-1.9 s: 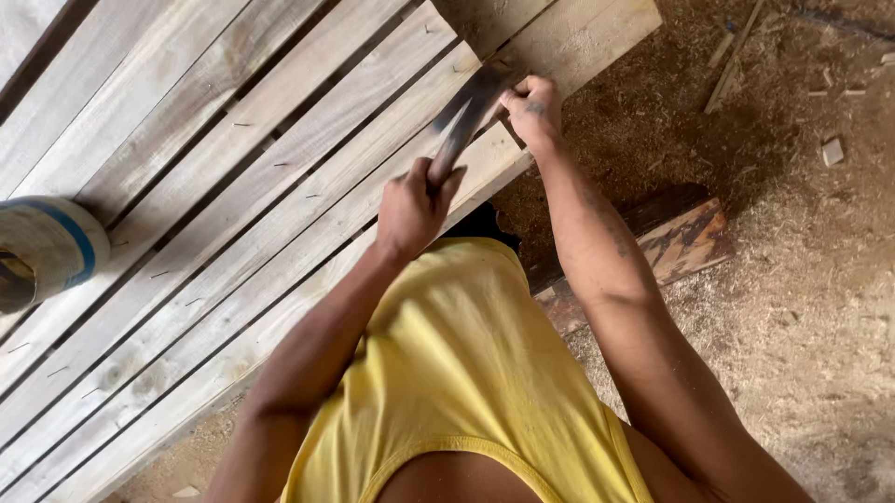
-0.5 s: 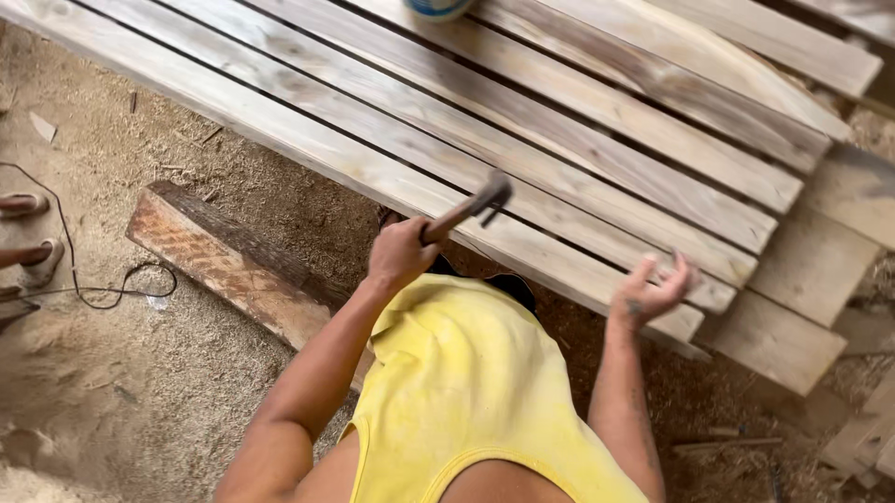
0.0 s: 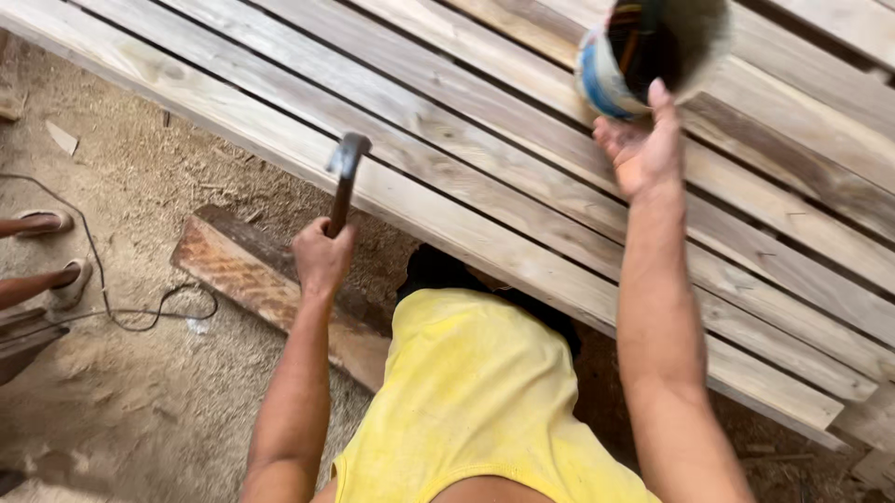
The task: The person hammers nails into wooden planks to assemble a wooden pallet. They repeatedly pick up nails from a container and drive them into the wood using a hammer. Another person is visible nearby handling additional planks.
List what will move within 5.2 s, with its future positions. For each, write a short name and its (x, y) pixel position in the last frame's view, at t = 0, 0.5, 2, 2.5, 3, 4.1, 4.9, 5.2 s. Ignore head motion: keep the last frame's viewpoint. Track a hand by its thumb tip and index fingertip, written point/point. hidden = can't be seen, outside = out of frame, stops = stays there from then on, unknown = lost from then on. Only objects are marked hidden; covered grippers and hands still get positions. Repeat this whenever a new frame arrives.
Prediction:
claw hammer with wooden handle: (344, 182) (320, 143) (322, 129) (358, 152) (363, 198) (414, 199) (420, 210) (393, 245)
white and blue nail container: (652, 53) (724, 25) hidden hidden hidden hidden hidden hidden
left hand: (355, 210)/(347, 230) (334, 178)/(330, 199) (339, 167)/(339, 182) (366, 191)/(361, 203) (358, 239)/(344, 247) (390, 244)/(398, 202) (423, 227)/(419, 219) (423, 231)/(413, 227)
right hand: (662, 78)/(633, 83) (702, 84)/(699, 58) (534, 205)/(582, 179) (553, 240)/(602, 215) (534, 220)/(571, 196) (537, 226)/(574, 202) stops

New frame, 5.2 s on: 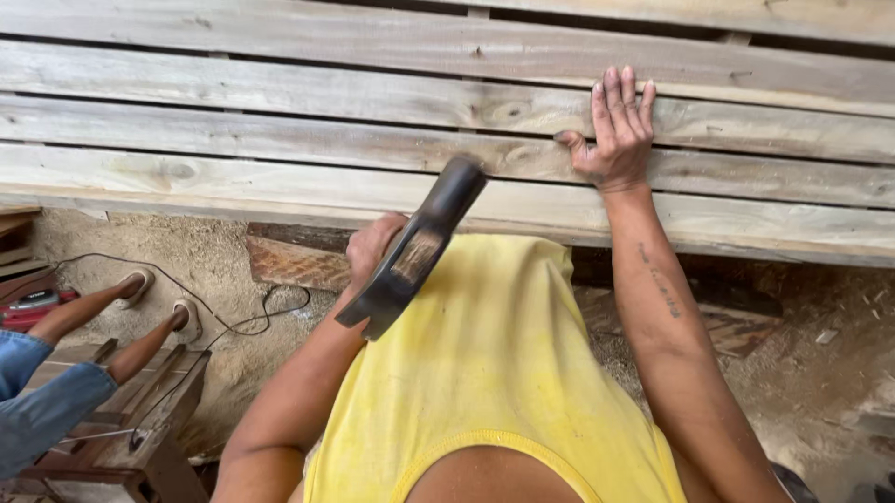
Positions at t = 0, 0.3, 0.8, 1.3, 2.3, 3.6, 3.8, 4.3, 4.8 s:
claw hammer with wooden handle: (413, 249) (402, 225) (417, 149) (441, 182) (419, 167) (437, 100) (444, 112) (438, 99) (437, 126)
left hand: (439, 221)/(424, 216) (425, 207)/(410, 210) (414, 206)/(403, 207) (434, 205)/(408, 201) (415, 207)/(394, 221) (437, 159)/(420, 164) (436, 161)/(416, 162) (431, 152)/(415, 152) (418, 161)/(404, 160)
right hand: (558, 135)/(595, 91) (552, 137)/(591, 92) (548, 139)/(587, 89) (551, 135)/(588, 88) (560, 91)/(608, 29) (555, 86)/(600, 30) (556, 86)/(603, 30) (554, 74)/(597, 27) (573, 76)/(605, 42)

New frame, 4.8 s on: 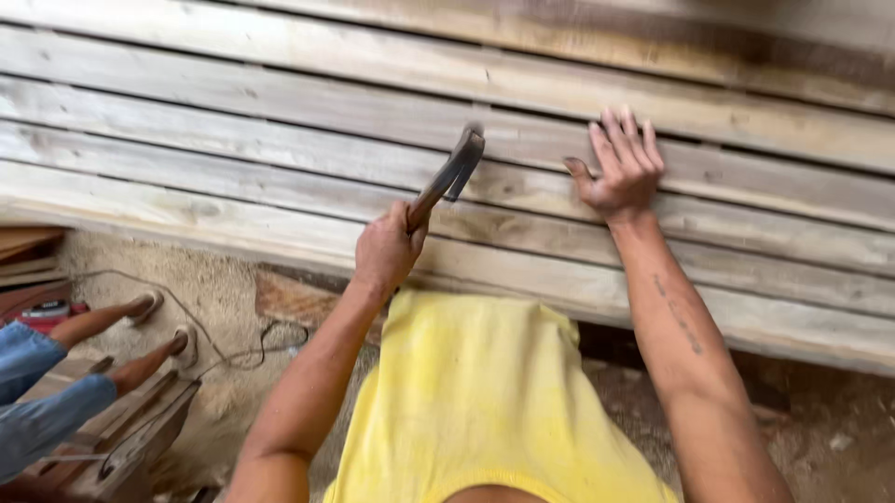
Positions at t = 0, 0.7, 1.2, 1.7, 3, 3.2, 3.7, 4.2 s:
claw hammer with wooden handle: (441, 183) (427, 184) (454, 105) (405, 134) (442, 179) (390, 188) (372, 155) (367, 169)
left hand: (422, 213)/(409, 212) (441, 215)/(424, 227) (470, 152)/(455, 171) (454, 164)/(436, 188) (459, 208)/(440, 226) (414, 212)/(412, 233) (398, 192)/(399, 209) (395, 196)/(397, 216)
right hand: (566, 142)/(596, 113) (624, 87)/(636, 87) (639, 84)/(648, 82) (638, 89)/(645, 86) (571, 102)/(574, 95) (650, 119)/(672, 100) (657, 196)/(700, 165) (669, 182)/(697, 191)

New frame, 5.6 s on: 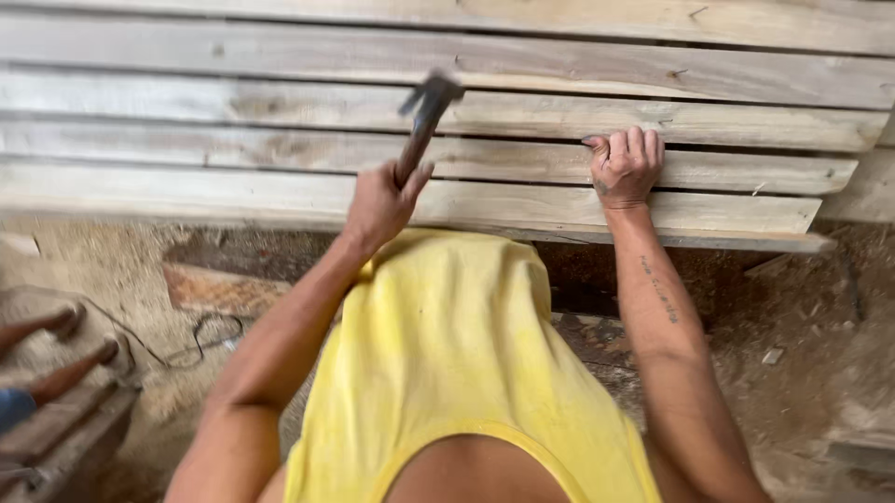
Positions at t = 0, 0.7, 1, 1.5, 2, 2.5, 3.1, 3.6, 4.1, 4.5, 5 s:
claw hammer with wooden handle: (422, 129) (436, 134) (424, 152) (413, 201) (414, 219) (446, 147) (407, 243) (441, 145) (448, 188) (471, 122) (451, 92)
left hand: (427, 185)/(409, 205) (421, 195)/(401, 207) (415, 205)/(399, 211) (405, 230)/(381, 242) (407, 247)/(384, 256) (450, 190)/(426, 198) (444, 201)/(430, 202) (444, 196)/(421, 206) (437, 229)/(416, 236) (448, 194)/(435, 194) (467, 146)/(441, 149)
right hand: (595, 130)/(612, 154) (592, 137)/(602, 150) (580, 138)/(608, 160) (586, 135)/(608, 136) (580, 124)/(614, 141) (594, 123)/(620, 145) (592, 129)/(619, 150) (593, 124)/(621, 115) (572, 92)/(607, 103) (579, 79)/(609, 100) (583, 79)/(604, 98)

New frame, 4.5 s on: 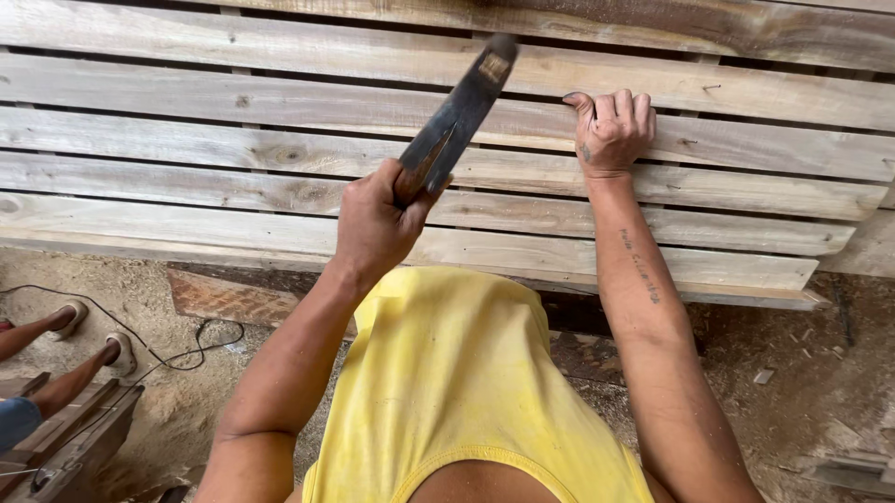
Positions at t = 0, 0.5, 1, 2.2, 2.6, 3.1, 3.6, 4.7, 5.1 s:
claw hammer with wooden handle: (452, 126) (433, 96) (329, 104) (410, 128) (388, 136) (416, 151) (423, 174) (667, 102) (642, 110)
left hand: (428, 194)/(416, 193) (447, 148)/(424, 151) (435, 145)/(426, 136) (416, 176)/(404, 184) (415, 182)/(411, 199) (446, 195)/(442, 217) (450, 208)/(451, 228) (663, 160)/(642, 163) (678, 143)/(651, 137)
right hand: (567, 91)/(595, 113) (570, 91)/(591, 111) (574, 88)/(593, 110) (521, 76)/(552, 95) (725, 78)/(726, 77) (834, 58)/(894, 43) (849, 49)/outside (745, 51)/(773, 74) (744, 62)/(766, 77)

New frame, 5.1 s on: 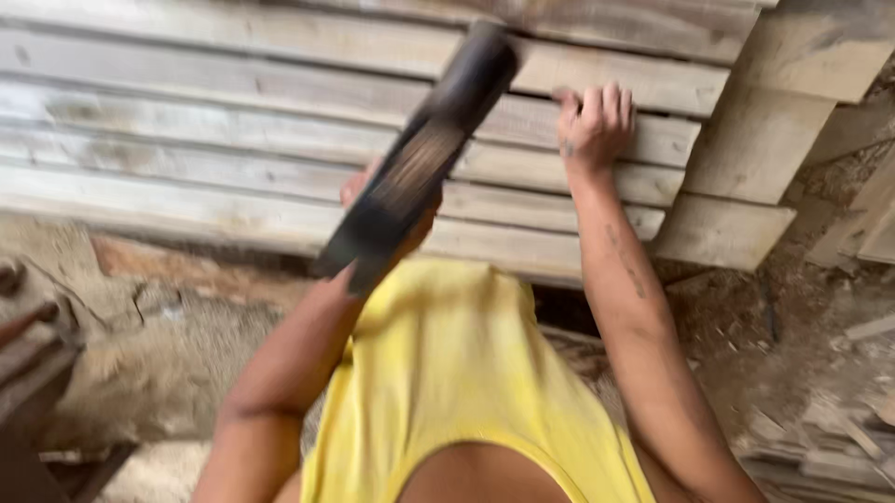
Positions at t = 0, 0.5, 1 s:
claw hammer with wooden handle: (420, 165) (447, 125) (466, 123)
left hand: (449, 197)/(436, 188) (446, 161)/(430, 171) (438, 164)/(421, 163)

